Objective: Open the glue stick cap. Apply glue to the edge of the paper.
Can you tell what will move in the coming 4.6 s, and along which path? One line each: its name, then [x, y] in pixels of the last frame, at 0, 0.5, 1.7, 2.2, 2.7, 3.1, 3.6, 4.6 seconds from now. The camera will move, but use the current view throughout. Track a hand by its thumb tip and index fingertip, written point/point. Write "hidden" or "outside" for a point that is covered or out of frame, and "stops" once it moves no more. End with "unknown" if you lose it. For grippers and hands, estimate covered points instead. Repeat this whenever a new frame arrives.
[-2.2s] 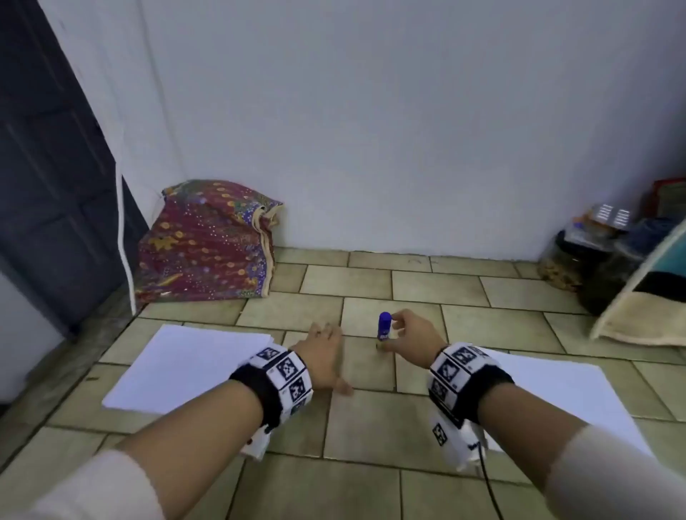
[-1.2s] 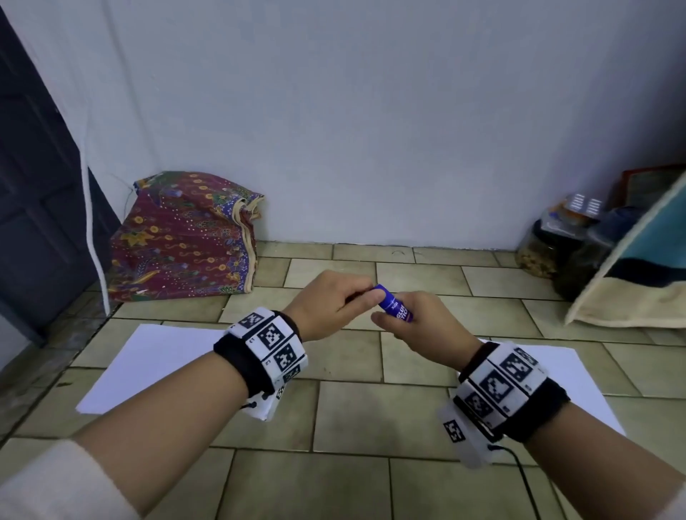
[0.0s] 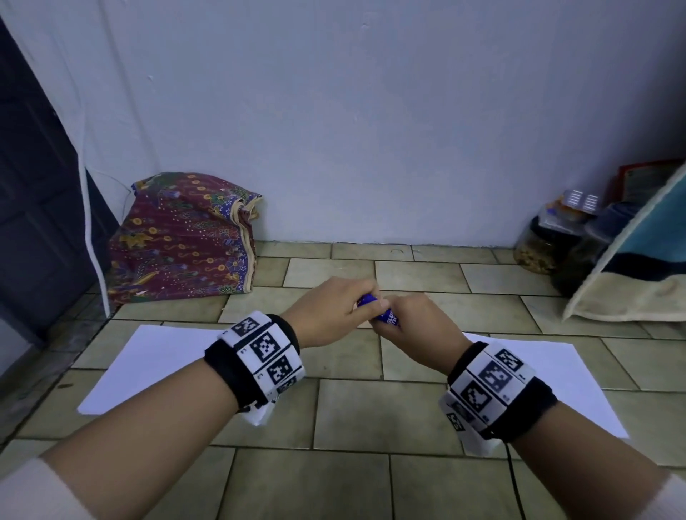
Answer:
glue stick: [386, 316] [413, 324] [377, 301] [364, 303] [356, 311] [348, 311] [346, 310] [346, 319]
blue glue stick cap: [367, 301] [286, 242] [308, 289] stops
left hand: [389, 300]/[371, 313] [281, 226]/[273, 251] [386, 293]/[380, 306] [375, 303]/[373, 304] [369, 309]/[364, 313] [361, 307]/[356, 312] [357, 309]/[354, 309] [365, 317]/[360, 318]
right hand: [369, 314]/[382, 324] [395, 318]/[419, 335] [369, 310]/[388, 270] [373, 312]/[387, 297] [364, 333]/[366, 335] [355, 335]/[362, 339] [351, 337]/[359, 339] [364, 337]/[352, 351]

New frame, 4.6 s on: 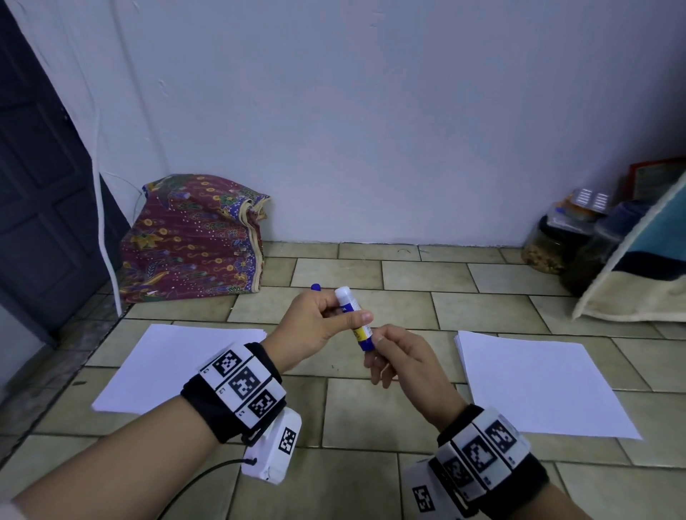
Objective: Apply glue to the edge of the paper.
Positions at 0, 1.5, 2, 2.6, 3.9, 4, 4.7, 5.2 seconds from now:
glue stick: [355, 318] [478, 358] [478, 358] [473, 354] [411, 312] [408, 314] [417, 344] [448, 375]
white paper sheet: [171, 365] [171, 365] [180, 369] [333, 353] [374, 386] stops
left hand: [374, 315]/[369, 317] [286, 354]/[283, 327] [232, 394]/[219, 344] [365, 366]/[357, 349] [385, 401]/[385, 338] [385, 402]/[385, 337] [386, 401]/[384, 337] [384, 402]/[379, 319]
right hand: [372, 336]/[361, 350] [473, 372]/[483, 382] [473, 370]/[486, 383] [456, 356]/[481, 382] [405, 318]/[407, 309] [403, 318]/[403, 312] [414, 352]/[410, 342] [447, 382]/[444, 375]

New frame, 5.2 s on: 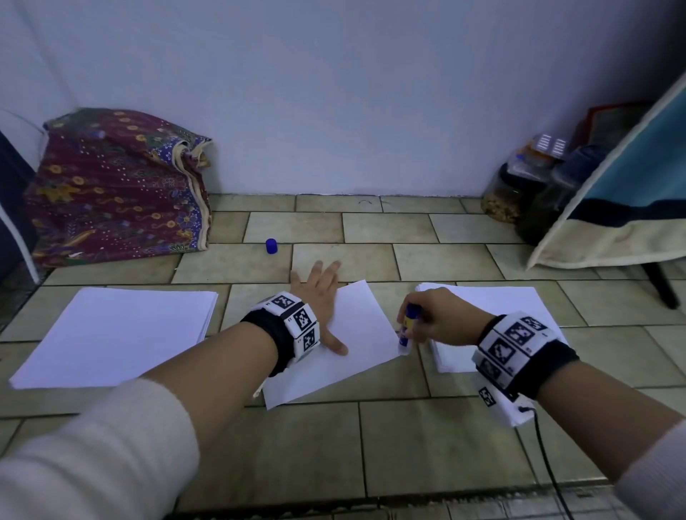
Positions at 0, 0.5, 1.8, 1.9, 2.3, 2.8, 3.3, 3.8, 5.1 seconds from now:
glue stick: [408, 325] [402, 277] [359, 308] [365, 318] [387, 351] [411, 277] [360, 267] [347, 268] [358, 264]
white paper sheet: [332, 345] [313, 357] [324, 337] [325, 337] [325, 340] [320, 315] [319, 339] [321, 337] [327, 345]
left hand: [345, 355]/[339, 273] [343, 341]/[355, 303] [339, 348]/[321, 274] [339, 348]/[321, 274] [338, 342]/[316, 275] [349, 330]/[356, 299] [330, 345]/[331, 289] [326, 345]/[328, 275] [327, 334]/[315, 282]
right hand: [406, 331]/[404, 325] [398, 271]/[397, 274] [353, 315]/[351, 304] [362, 326]/[357, 316] [383, 354]/[377, 346] [402, 274]/[410, 274] [355, 267]/[358, 263] [349, 270]/[344, 265] [349, 265]/[356, 260]

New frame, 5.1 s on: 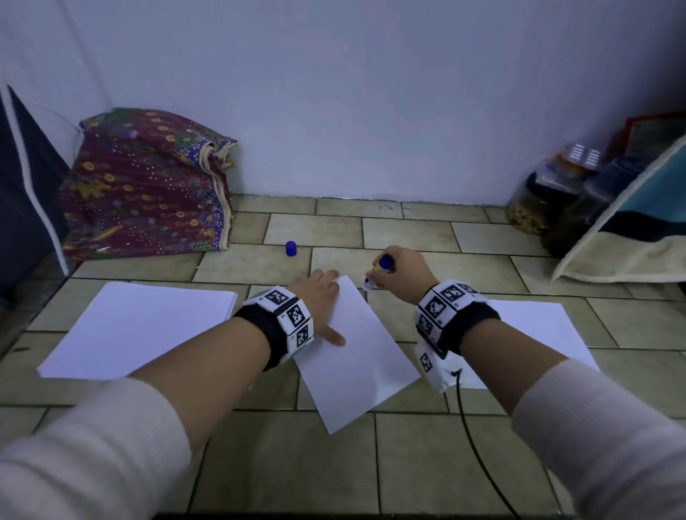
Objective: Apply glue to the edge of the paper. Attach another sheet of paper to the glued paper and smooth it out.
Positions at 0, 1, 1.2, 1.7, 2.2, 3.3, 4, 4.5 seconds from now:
glue stick: [378, 271] [391, 333] [409, 353] [441, 290] [358, 254] [298, 258] stops
white paper sheet: [343, 352] [346, 351] [344, 350] [339, 361] [344, 357] [301, 333] stops
white paper sheet: [527, 335] [527, 335] [527, 335] [527, 335] [527, 335] [527, 335] [525, 348] [520, 313]
left hand: [344, 341]/[334, 287] [341, 342]/[333, 280] [342, 341]/[335, 279] [320, 322]/[319, 292] [322, 349]/[301, 302] [313, 347]/[296, 299] [310, 360]/[296, 304] [310, 365]/[302, 300]
right hand: [369, 271]/[376, 266] [389, 337]/[384, 330] [407, 355]/[400, 348] [438, 294]/[447, 288] [354, 255]/[350, 250] [322, 274]/[332, 237] [468, 378]/[491, 316] [488, 305]/[495, 296]

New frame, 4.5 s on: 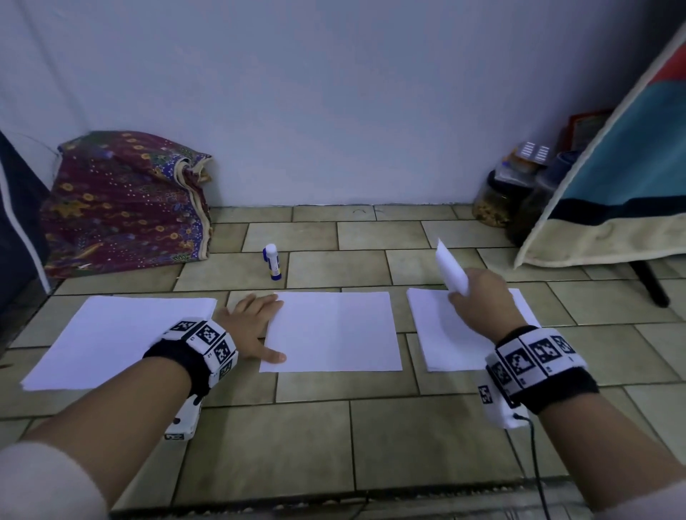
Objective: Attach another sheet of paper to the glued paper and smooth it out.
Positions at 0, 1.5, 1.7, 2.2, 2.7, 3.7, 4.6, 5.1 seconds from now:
white paper sheet: [461, 289] [343, 322] [343, 321] [342, 323] [343, 323] [336, 328] stops
left hand: [286, 359]/[280, 302] [288, 361]/[278, 305] [292, 364]/[277, 305] [292, 364]/[277, 306] [292, 363]/[277, 305] [290, 361]/[268, 300] [286, 328]/[270, 298] [282, 359]/[277, 297]
right hand: [451, 292]/[458, 284] [295, 325]/[319, 311] [294, 325]/[321, 309] [294, 328]/[320, 311] [297, 326]/[319, 315] [295, 339]/[309, 320] [300, 353]/[309, 322] [306, 355]/[311, 319]

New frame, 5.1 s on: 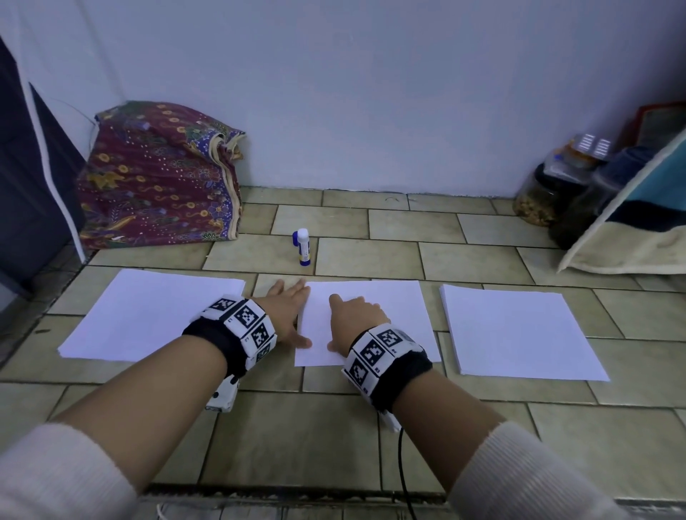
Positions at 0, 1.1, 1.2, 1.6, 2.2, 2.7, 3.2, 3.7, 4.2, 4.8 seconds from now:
white paper sheet: [364, 322] [364, 322] [364, 322] [355, 334] [358, 329] [357, 341] [358, 345] [353, 319] [354, 319] [337, 348]
left hand: [309, 348]/[306, 284] [301, 367]/[303, 283] [301, 367]/[303, 283] [337, 342]/[341, 299] [320, 350]/[301, 283] [319, 346]/[298, 283] [309, 338]/[297, 288] [315, 356]/[291, 287] [314, 353]/[291, 286] [318, 346]/[318, 308]
right hand: [333, 345]/[339, 309] [374, 314]/[388, 290] [374, 314]/[391, 294] [376, 306]/[371, 294] [315, 337]/[313, 289] [346, 319]/[363, 272] [327, 338]/[347, 312] [315, 343]/[303, 288] [372, 301]/[385, 278] [328, 334]/[343, 303]

